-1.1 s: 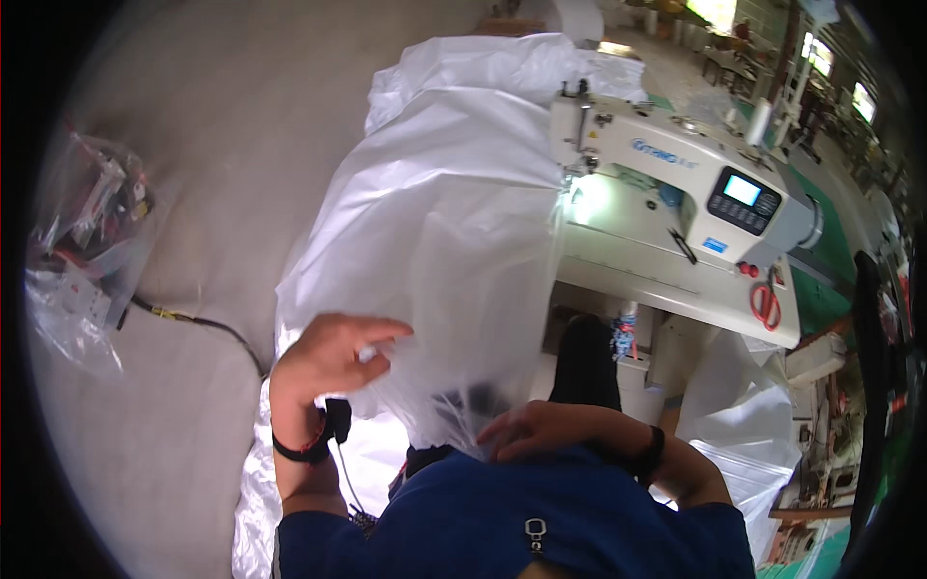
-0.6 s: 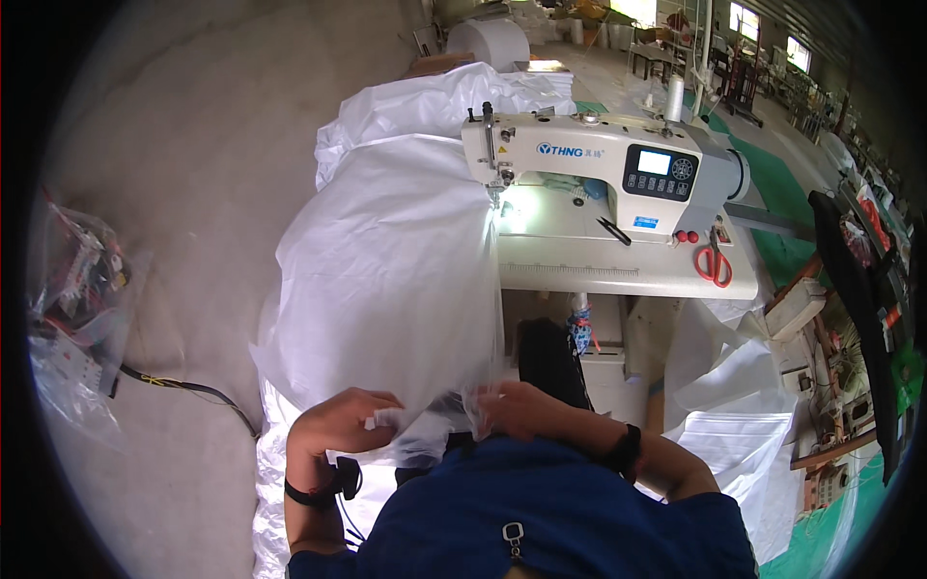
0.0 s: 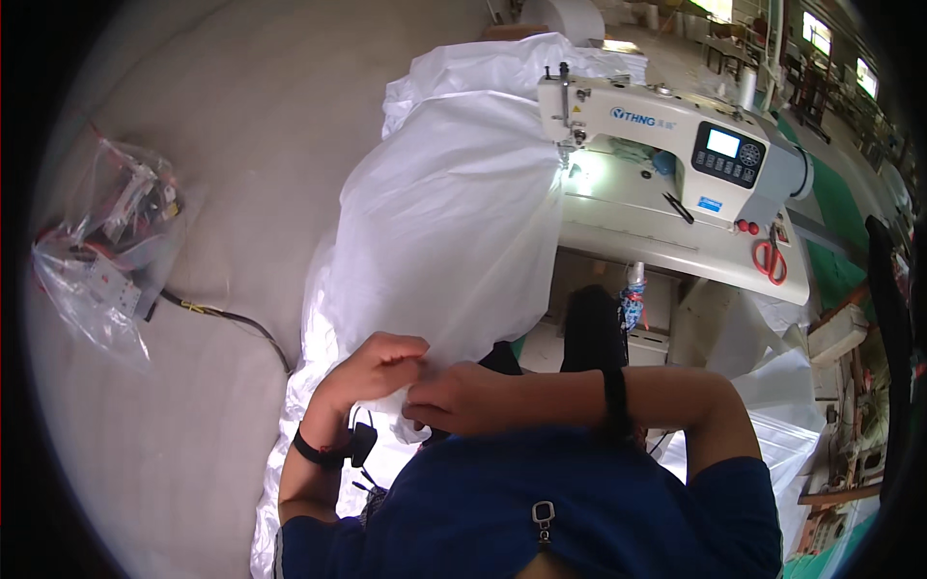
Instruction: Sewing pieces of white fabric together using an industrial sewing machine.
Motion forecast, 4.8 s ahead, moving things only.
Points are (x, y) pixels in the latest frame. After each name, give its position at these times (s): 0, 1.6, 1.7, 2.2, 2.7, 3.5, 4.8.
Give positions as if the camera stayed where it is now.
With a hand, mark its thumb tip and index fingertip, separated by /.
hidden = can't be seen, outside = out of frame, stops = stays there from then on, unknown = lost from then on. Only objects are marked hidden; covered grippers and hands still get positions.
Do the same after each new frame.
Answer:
white fabric sheet: (442, 232) (450, 224) (447, 231) (432, 227) (427, 234) (444, 229) (429, 254)
left hand: (415, 374)/(428, 362) (403, 343)/(410, 342) (406, 345)/(410, 344) (393, 334)/(386, 334) (424, 358)/(428, 361) (448, 376)/(445, 382) (424, 362)/(426, 365)
right hand: (420, 414)/(423, 417) (502, 378)/(513, 379) (510, 356)/(523, 358) (431, 406)/(431, 412) (413, 447)/(428, 453) (468, 411)/(482, 412) (474, 352)/(456, 337)

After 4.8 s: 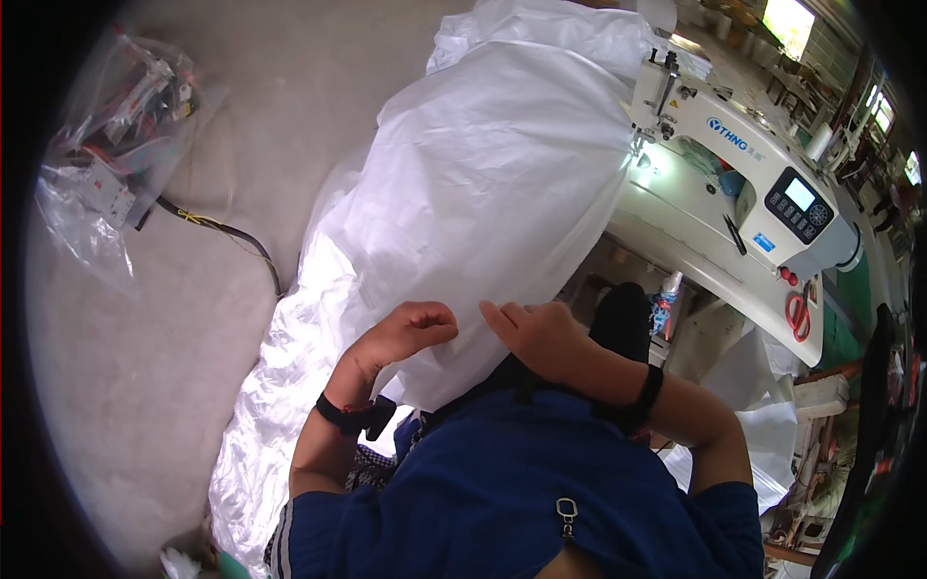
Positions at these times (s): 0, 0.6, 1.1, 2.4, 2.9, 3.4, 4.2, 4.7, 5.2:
white fabric sheet: (485, 210) (500, 191) (509, 190) (516, 168) (546, 164) (519, 173) (511, 169) (524, 154) (524, 144)
left hand: (453, 331)/(453, 334) (458, 344)/(465, 343) (513, 335)/(496, 322) (526, 309)/(524, 305) (560, 309)/(564, 301) (525, 344)/(511, 338) (524, 375)/(504, 369) (548, 315)/(533, 316) (571, 264)/(563, 260)
right hand: (512, 333)/(498, 313) (481, 359)/(475, 350) (514, 401)/(523, 397) (436, 386)/(431, 365) (444, 387)/(443, 373) (523, 259)/(523, 243) (604, 203)/(622, 190) (601, 227)/(620, 204) (598, 228)/(621, 206)

